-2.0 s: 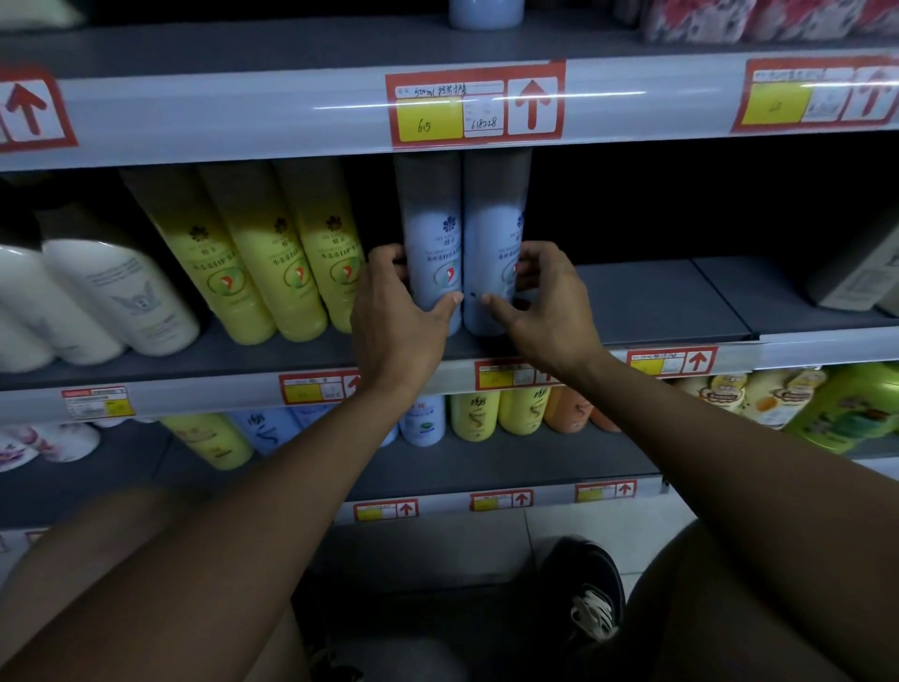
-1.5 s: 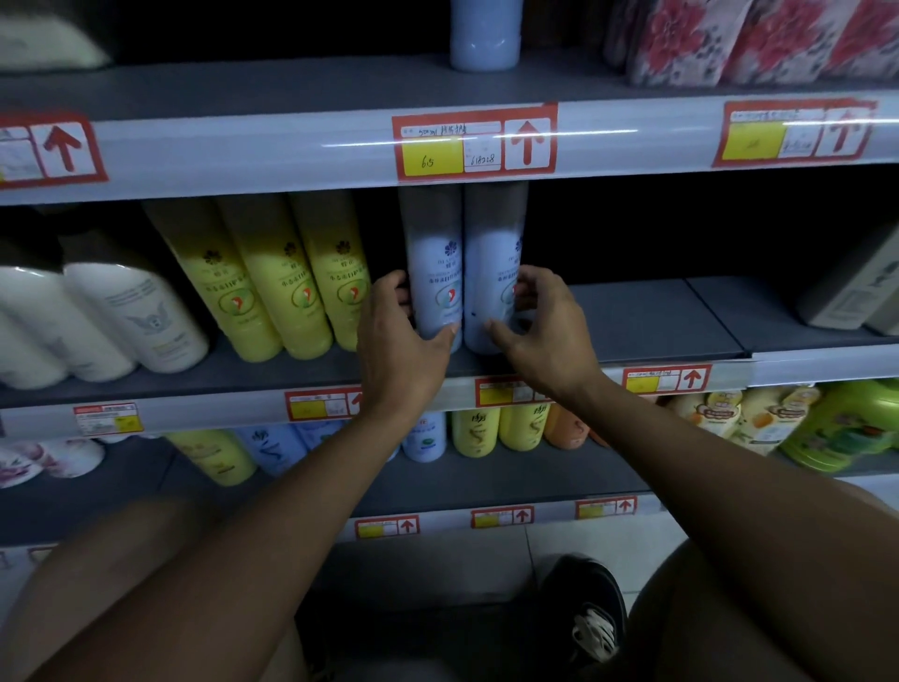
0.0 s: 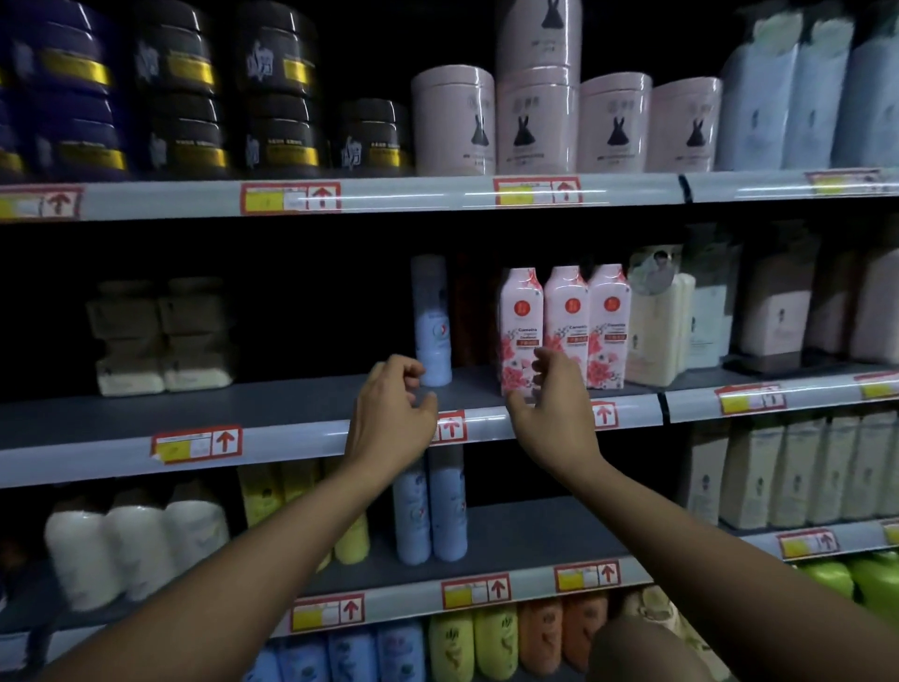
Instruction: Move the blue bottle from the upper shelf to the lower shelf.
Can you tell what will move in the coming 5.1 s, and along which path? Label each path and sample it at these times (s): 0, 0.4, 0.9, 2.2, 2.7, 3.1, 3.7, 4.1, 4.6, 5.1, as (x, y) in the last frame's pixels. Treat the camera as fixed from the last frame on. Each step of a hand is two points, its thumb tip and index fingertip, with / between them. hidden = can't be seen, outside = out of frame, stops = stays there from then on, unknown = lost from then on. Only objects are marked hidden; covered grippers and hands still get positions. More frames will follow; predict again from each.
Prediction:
light blue bottle: (431, 321) (431, 321) (427, 321) (491, 441) (507, 545) (499, 502) (493, 491) (486, 486) (483, 480) (484, 479)
pink floral pump bottle: (521, 328) (521, 328) (504, 323) (614, 479) (639, 538) (603, 509) (568, 487) (572, 488) (570, 490) (555, 475)
left hand: (427, 393)/(422, 372) (442, 355)/(411, 331) (450, 346)/(420, 337) (527, 509)/(491, 457) (537, 601)/(506, 564) (523, 533)/(498, 512) (519, 518)/(482, 503) (511, 521)/(478, 512) (506, 515)/(485, 537) (507, 515)/(489, 541)
right hand: (511, 387)/(537, 349) (491, 367)/(551, 338) (494, 376)/(532, 339) (576, 524)/(619, 492) (617, 578)/(643, 540) (592, 549)/(615, 519) (552, 515)/(579, 493) (554, 515)/(585, 494) (554, 530)/(586, 510) (542, 512)/(571, 493)

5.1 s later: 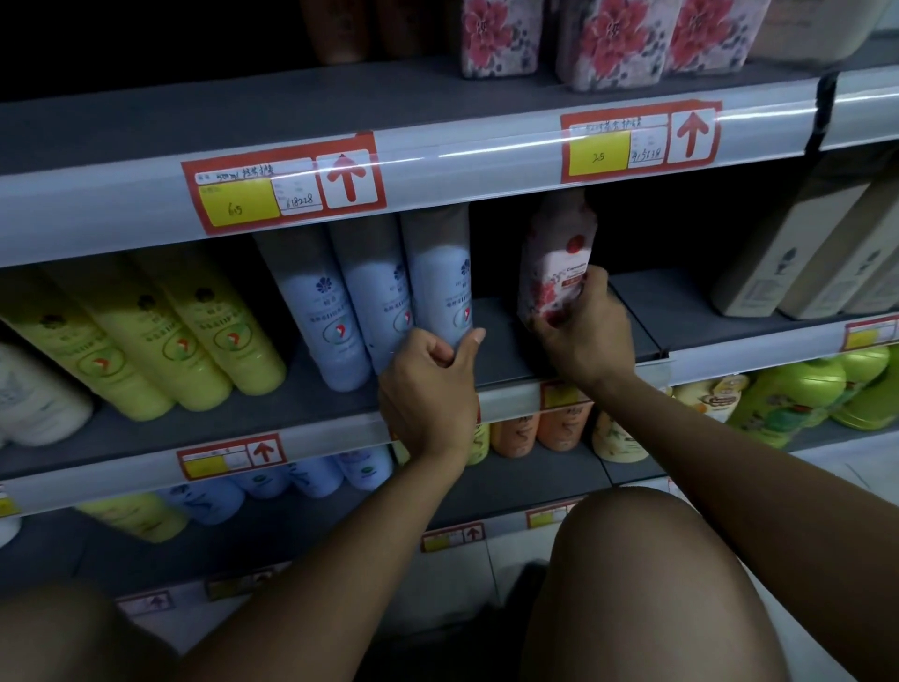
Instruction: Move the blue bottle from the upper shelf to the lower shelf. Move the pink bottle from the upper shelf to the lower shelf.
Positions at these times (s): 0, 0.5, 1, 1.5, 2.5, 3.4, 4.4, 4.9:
pink floral pump bottle: (556, 263) (523, 249) (515, 246) (523, 268) stops
pink floral pump bottle: (618, 42) (618, 42) (618, 42) (618, 42) (618, 42) outside outside (687, 181)
pink floral pump bottle: (716, 35) (716, 35) (716, 35) (716, 35) (716, 35) outside outside outside
left hand: (478, 328)/(449, 367) (478, 351)/(450, 389) (480, 353)/(453, 391) (510, 363)/(480, 373) (641, 148)/(603, 163) outside outside (800, 310)/(692, 148)
right hand: (529, 315)/(576, 287) (498, 296)/(545, 273) (486, 298)/(538, 272) (567, 324)/(580, 315) (781, 148)/(764, 162) outside outside (868, 291)/outside

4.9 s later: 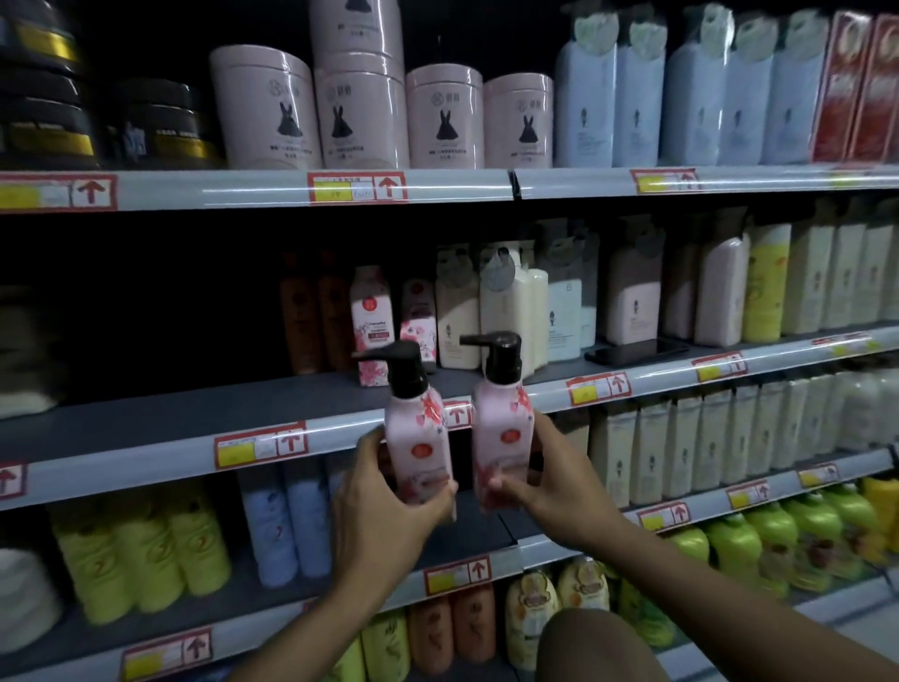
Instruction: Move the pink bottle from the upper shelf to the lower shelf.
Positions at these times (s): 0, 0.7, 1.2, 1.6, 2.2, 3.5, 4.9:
pink floral pump bottle: (419, 443) (442, 546) (423, 488) (412, 484) (406, 482) (408, 480) (407, 488)
pink floral pump bottle: (501, 436) (507, 520) (472, 478) (464, 473) (448, 468) (438, 470) (438, 470)
left hand: (457, 492)/(404, 436) (469, 578)/(435, 545) (450, 505)/(414, 482) (435, 511)/(401, 490) (428, 506)/(397, 489) (421, 513)/(392, 476) (360, 380)/(332, 357)
right hand: (491, 484)/(500, 418) (508, 557)/(513, 507) (474, 506)/(479, 462) (462, 496)/(474, 471) (444, 487)/(455, 470) (445, 494)/(458, 471) (441, 380)/(443, 357)

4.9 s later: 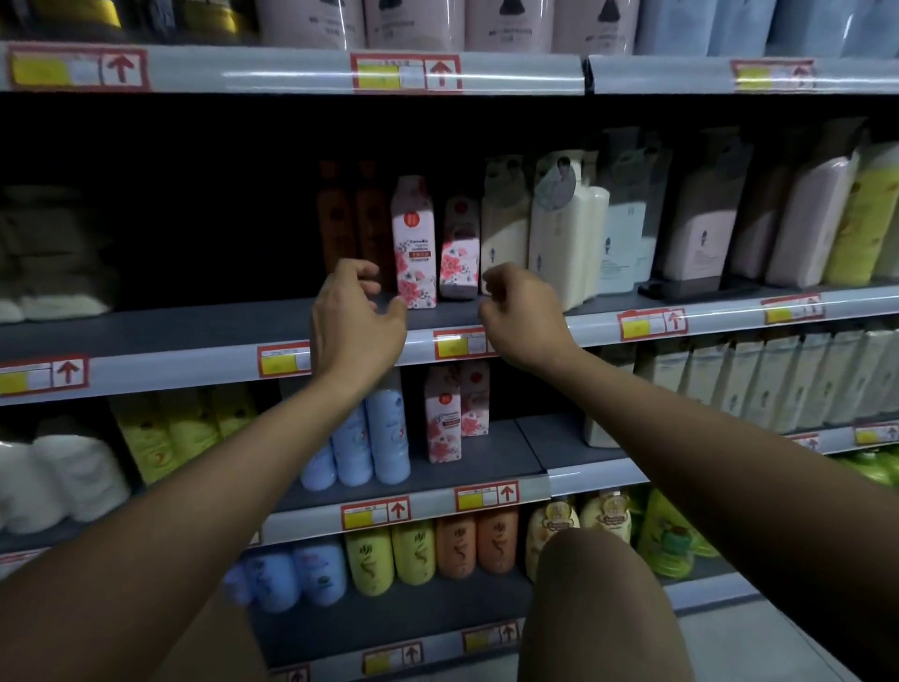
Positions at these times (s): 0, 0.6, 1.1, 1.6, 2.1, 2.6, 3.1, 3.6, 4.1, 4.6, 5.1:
pink floral pump bottle: (414, 245) (415, 242) (413, 242) (408, 245) (401, 238) (433, 264) (490, 387) (500, 455) (505, 434) (515, 452) (501, 427)
pink floral pump bottle: (459, 249) (460, 244) (457, 240) (454, 242) (459, 241) (508, 266) (553, 386) (549, 455) (546, 430) (549, 416) (540, 415)
left hand: (402, 294)/(374, 269) (422, 264)/(394, 240) (413, 262)/(398, 248) (421, 269)/(391, 243) (412, 273)/(374, 228) (445, 307)/(404, 249) (504, 424)/(467, 369) (511, 481)/(485, 443) (512, 454)/(488, 416) (517, 476)/(495, 436) (511, 435)/(484, 417)
right hand: (486, 301)/(489, 278) (456, 251)/(485, 256) (441, 279)/(468, 267) (434, 279)/(445, 267) (438, 279)/(461, 230) (477, 317)/(507, 252) (534, 434)/(554, 375) (539, 487)/(545, 439) (534, 457)/(541, 429) (539, 439)/(543, 418) (530, 433)/(538, 413)

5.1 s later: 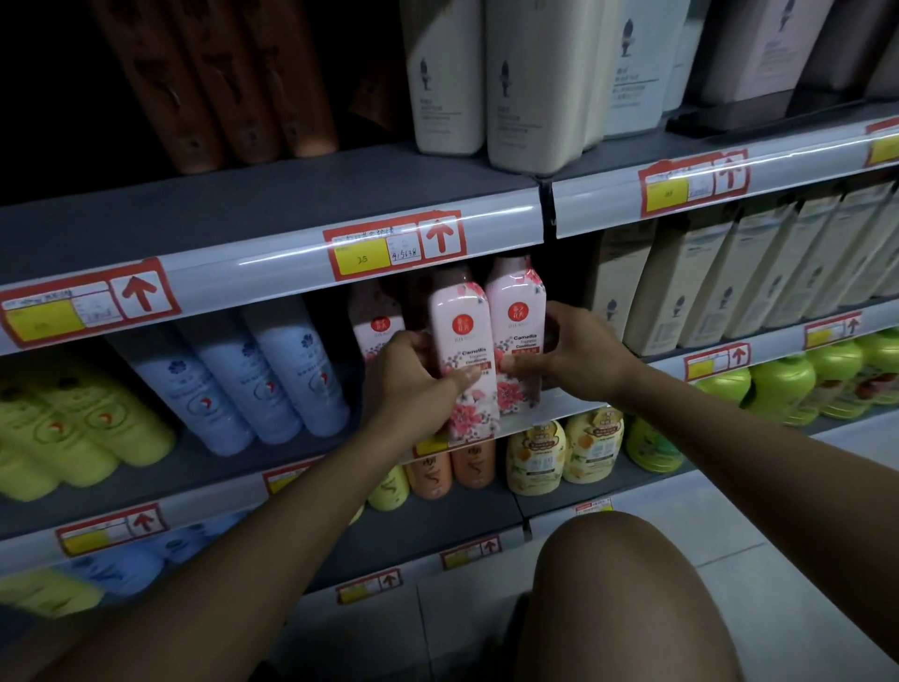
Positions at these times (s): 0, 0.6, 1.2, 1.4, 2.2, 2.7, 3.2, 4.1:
pink floral pump bottle: (464, 354) (447, 344) (437, 333) (436, 331) (431, 323) (433, 320) (436, 334) (436, 334)
pink floral pump bottle: (517, 333) (502, 322) (494, 317) (495, 320) (485, 314) (486, 310) (489, 324) (489, 324)
left hand: (477, 370)/(439, 346) (457, 372)/(429, 344) (450, 363)/(415, 360) (448, 358)/(415, 359) (438, 345)/(426, 361) (442, 351)/(429, 364) (451, 397)/(428, 411) (213, 496)/(208, 503)
right hand: (504, 363)/(514, 331) (489, 353)/(501, 307) (483, 348)/(504, 309) (484, 354)/(503, 312) (455, 361)/(491, 312) (459, 354)/(486, 312) (470, 364)/(507, 309) (283, 497)/(305, 496)

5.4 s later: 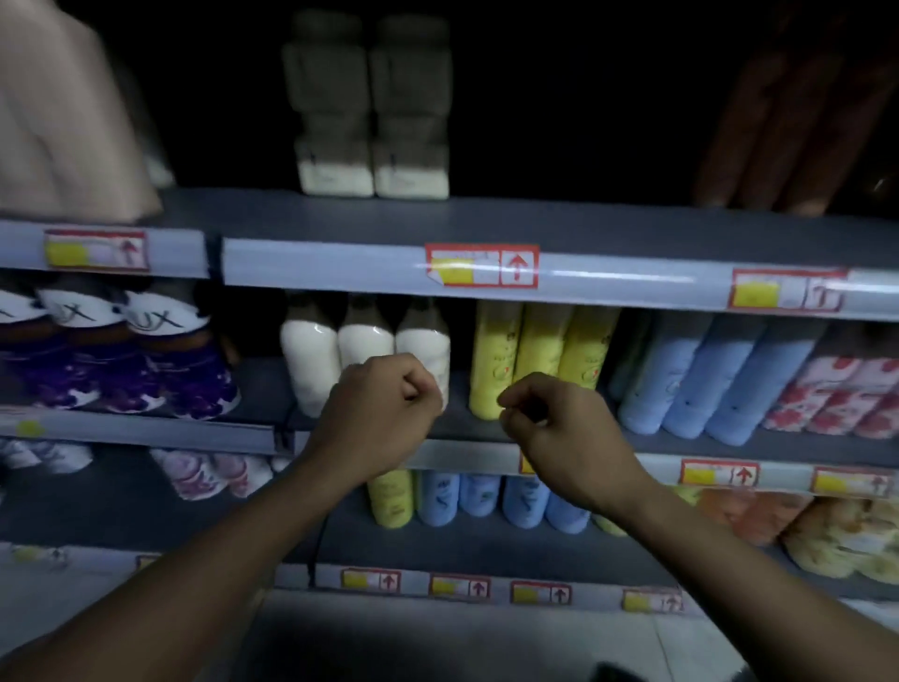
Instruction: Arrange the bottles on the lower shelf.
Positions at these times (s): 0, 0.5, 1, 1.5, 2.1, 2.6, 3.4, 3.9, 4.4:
stack of two cream jars: (332, 108) (332, 108) (332, 108) (335, 117) (326, 123) (349, 135) (363, 140) (360, 169) (360, 169)
stack of two cream jars: (412, 110) (412, 110) (412, 110) (415, 119) (418, 128) (454, 143) (471, 142) (460, 153) (460, 153)
left hand: (427, 393)/(434, 405) (349, 248)/(358, 258) (290, 172)/(272, 150) (351, 172)/(318, 178) (342, 177)/(312, 167) (362, 196)/(335, 150) (352, 207)/(297, 149) (511, 389)/(509, 395) (568, 393)/(571, 398)
right hand: (512, 412)/(504, 406) (475, 293)/(457, 280) (456, 182)/(457, 154) (409, 165)/(430, 180) (405, 182)/(438, 174) (444, 208)/(470, 166) (498, 224)/(530, 179) (565, 442)/(577, 448) (620, 405)/(623, 413)

